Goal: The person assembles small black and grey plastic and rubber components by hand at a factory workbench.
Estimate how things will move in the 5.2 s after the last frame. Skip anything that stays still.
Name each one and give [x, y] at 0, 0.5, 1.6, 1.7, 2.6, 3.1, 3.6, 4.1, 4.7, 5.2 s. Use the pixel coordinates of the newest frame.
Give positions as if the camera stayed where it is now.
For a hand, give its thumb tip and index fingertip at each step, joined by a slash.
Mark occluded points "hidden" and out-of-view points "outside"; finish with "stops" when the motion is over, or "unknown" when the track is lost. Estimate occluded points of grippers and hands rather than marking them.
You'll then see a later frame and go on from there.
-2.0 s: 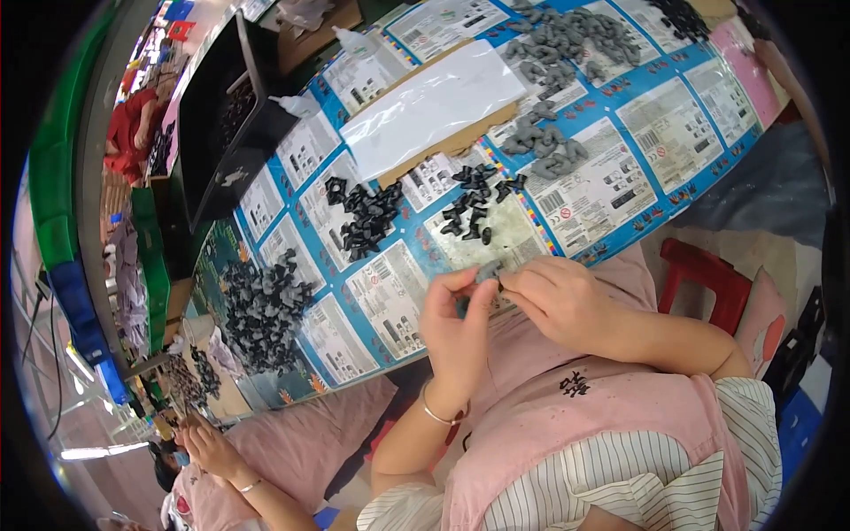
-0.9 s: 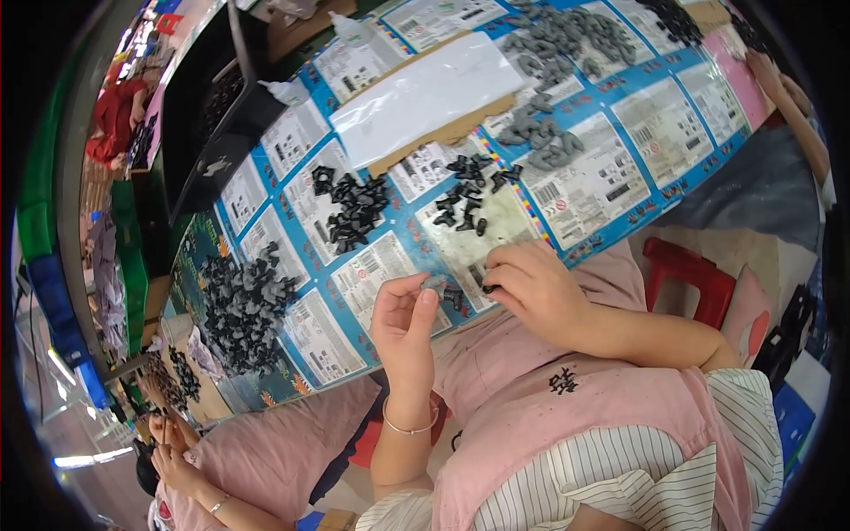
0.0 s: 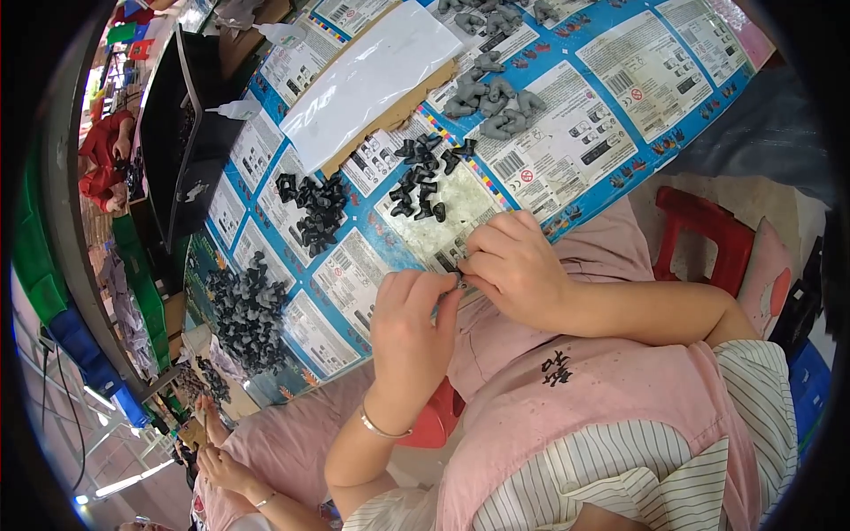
grey plastic toy legs piece: [454, 280] [451, 283] [453, 284] [453, 284] [405, 263] hidden hidden hidden hidden hidden
grey plastic toy legs piece: hidden hidden hidden hidden hidden hidden hidden hidden [395, 264] [336, 161]
left hand: [452, 294]/[448, 285] [455, 298]/[441, 292] [459, 294]/[436, 301] [460, 294]/[436, 301] [397, 266]/[402, 283] [248, 310]/[262, 297] [496, 143]/[498, 132] [385, 243]/[379, 221] [397, 271]/[382, 261] [343, 173]/[329, 158]
right hand: [472, 279]/[469, 269] [473, 284]/[469, 276] [474, 285]/[470, 276] [474, 285]/[470, 275] [487, 270]/[469, 252] [487, 258]/[471, 250] [492, 268]/[476, 264] [493, 259]/[482, 255] [460, 216]/[458, 205] [472, 224]/[455, 207]

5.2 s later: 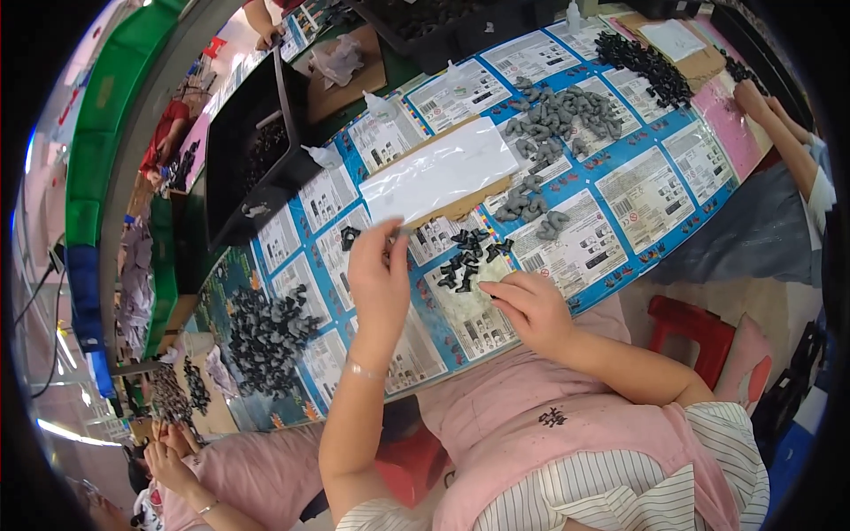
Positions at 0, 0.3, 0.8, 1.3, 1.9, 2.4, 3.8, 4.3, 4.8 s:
grey plastic toy legs piece: [402, 230] [411, 169] [421, 169] [447, 260] [490, 318] [495, 329] [404, 340] [396, 344] [396, 346]
small black toy boot: [493, 296] [492, 302] [487, 304] [503, 297] [505, 325] [507, 333] [421, 350] [413, 354] [411, 357]
left hand: [406, 241]/[398, 226] [412, 173]/[404, 164] [420, 174]/[415, 165] [445, 264]/[436, 250] [494, 330]/[478, 315] [499, 338]/[488, 326] [398, 346]/[399, 332] [389, 349]/[391, 334] [390, 352]/[392, 338]
right hand: [496, 302]/[487, 286] [493, 310]/[488, 294] [488, 315]/[488, 302] [508, 308]/[506, 292] [513, 332]/[518, 323] [515, 345]/[520, 339] [412, 264]/[411, 249] [416, 271]/[416, 261] [444, 342]/[442, 330]

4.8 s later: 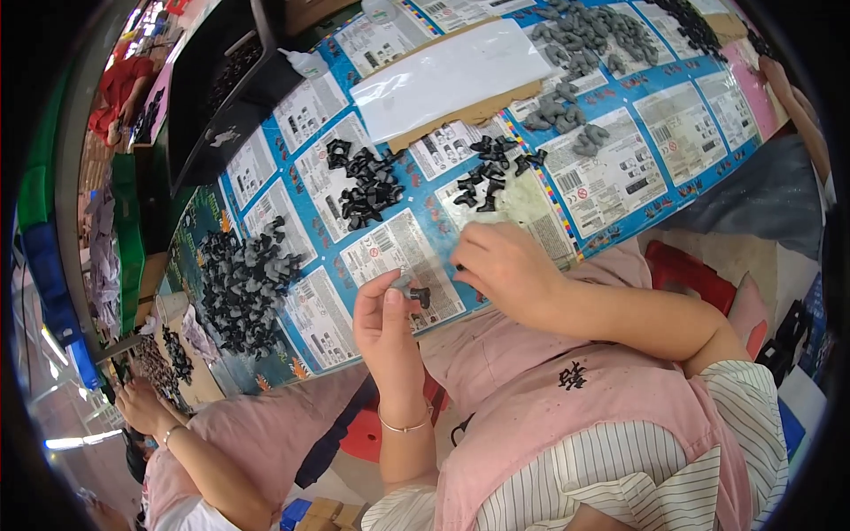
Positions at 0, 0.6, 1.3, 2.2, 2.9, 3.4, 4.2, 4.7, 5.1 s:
grey plastic toy legs piece: [401, 283] [457, 290] [466, 281] hidden [459, 284] [371, 250] hidden hidden hidden
small black toy boot: [421, 296] [472, 298] hidden hidden hidden [382, 249] hidden hidden hidden
grey plastic toy legs piece: [584, 146] [584, 146] [584, 146] [584, 146] [584, 146] [584, 146] [584, 146] [528, 159] [480, 173]
left hand: [395, 291]/[396, 273] [455, 301]/[445, 287] [457, 297]/[460, 285] [461, 294]/[462, 279] [463, 290]/[443, 298] [340, 260]/[364, 276] [536, 184]/[541, 172] [550, 213]/[555, 196] [450, 277]/[456, 248]
right hand: [459, 277]/[458, 262] [486, 283]/[485, 277] [482, 290]/[481, 280] [481, 284]/[484, 279] [480, 286]/[479, 278] [630, 411]/[549, 422] [747, 427]/[716, 453] [628, 278]/[618, 288] [480, 226]/[481, 212]

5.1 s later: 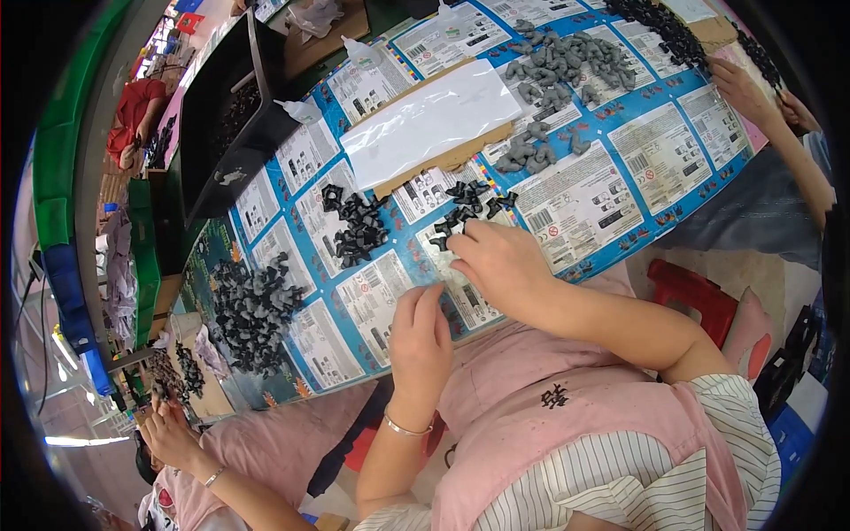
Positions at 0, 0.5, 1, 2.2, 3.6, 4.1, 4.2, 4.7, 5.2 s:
grey plastic toy legs piece: [454, 217] [401, 237] [401, 119] [471, 272] [380, 305] [408, 301] [429, 302] [462, 298] hidden
small black toy boot: hidden [478, 262] [483, 267] [492, 270] [396, 307] [428, 306] [447, 312] [475, 306] hidden
left hand: [433, 310]/[436, 285] [403, 244]/[395, 225] [401, 124]/[394, 112] [480, 285]/[460, 273] [377, 314]/[369, 304] [409, 310]/[399, 297] [429, 312]/[419, 298] [463, 311]/[458, 298] [459, 309]/[458, 298]
right hand: [460, 264]/[460, 251] [485, 273]/[482, 259] [497, 276]/[491, 266] [505, 283]/[507, 269] [388, 247]/[383, 243] [479, 300]/[471, 291] [487, 294]/[483, 285] [485, 298]/[487, 293] [482, 299]/[480, 291]

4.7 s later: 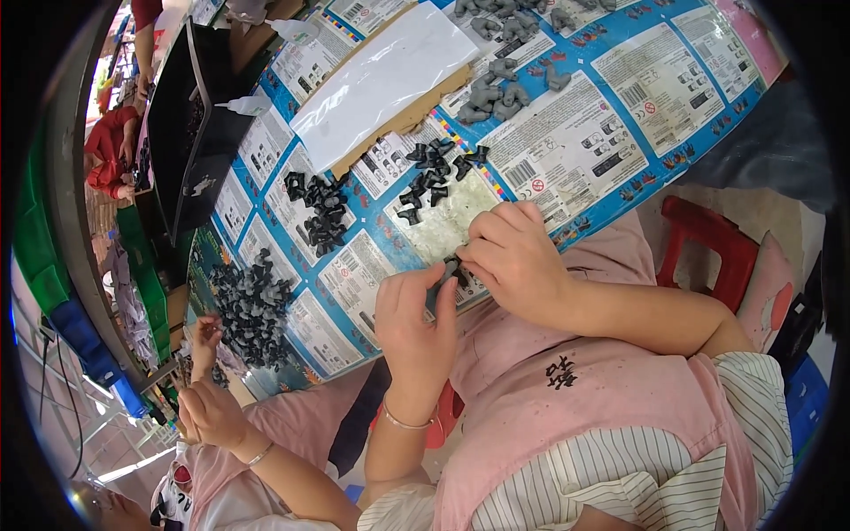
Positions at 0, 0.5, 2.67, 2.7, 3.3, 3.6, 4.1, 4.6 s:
grey plastic toy legs piece: hidden hidden hidden hidden hidden [400, 221] [356, 80] [363, 79]
left hand: [449, 284]/[440, 272] [444, 282]/[440, 271] [473, 127]/[463, 112] [473, 122]/[461, 106] [413, 259]/[412, 239] [404, 233]/[391, 215] [357, 88]/[345, 78] [364, 87]/[351, 78]
right hand: [473, 266]/[474, 261] [469, 268]/[466, 260] [494, 276]/[486, 266] [496, 276]/[487, 267] [475, 177]/[477, 158] [491, 176]/[496, 165] [513, 185]/[503, 170] [509, 189]/[498, 170]

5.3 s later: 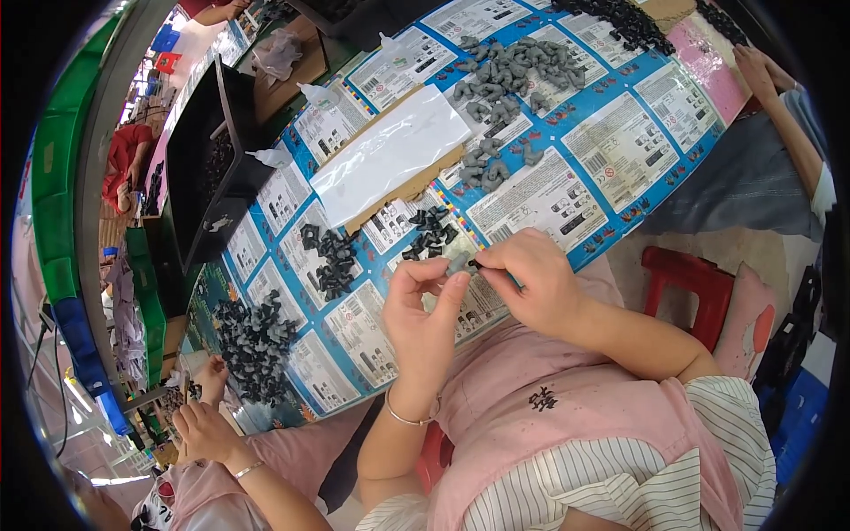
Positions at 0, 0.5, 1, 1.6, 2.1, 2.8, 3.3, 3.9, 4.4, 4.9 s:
grey plastic toy legs piece: [458, 264] [464, 274] [399, 300] [350, 325] [348, 326] [344, 325] [348, 323] [383, 318] [429, 316] [443, 325]
small black toy boot: [474, 264] [477, 279] [416, 299] [367, 326] [366, 325] [362, 326] [366, 322] [402, 322] [451, 323] [463, 331]
small black toy boot: hidden hidden hidden hidden hidden hidden hidden [403, 271] [457, 277] [478, 300]
left hand: [462, 275]/[443, 267] [472, 285]/[454, 279] [398, 306]/[393, 302] [349, 333]/[347, 329] [348, 333]/[345, 328] [345, 334]/[339, 328] [347, 330]/[342, 325] [380, 325]/[374, 316] [433, 323]/[417, 310] [447, 334]/[428, 322]
right hand: [485, 272]/[485, 262] [490, 289]/[488, 282] [436, 294]/[432, 284] [347, 264]/[347, 262] [361, 284]/[360, 279] [379, 287]/[374, 281] [372, 265]/[364, 267] [397, 266]/[392, 267] [456, 265]/[447, 264] [488, 303]/[469, 297]

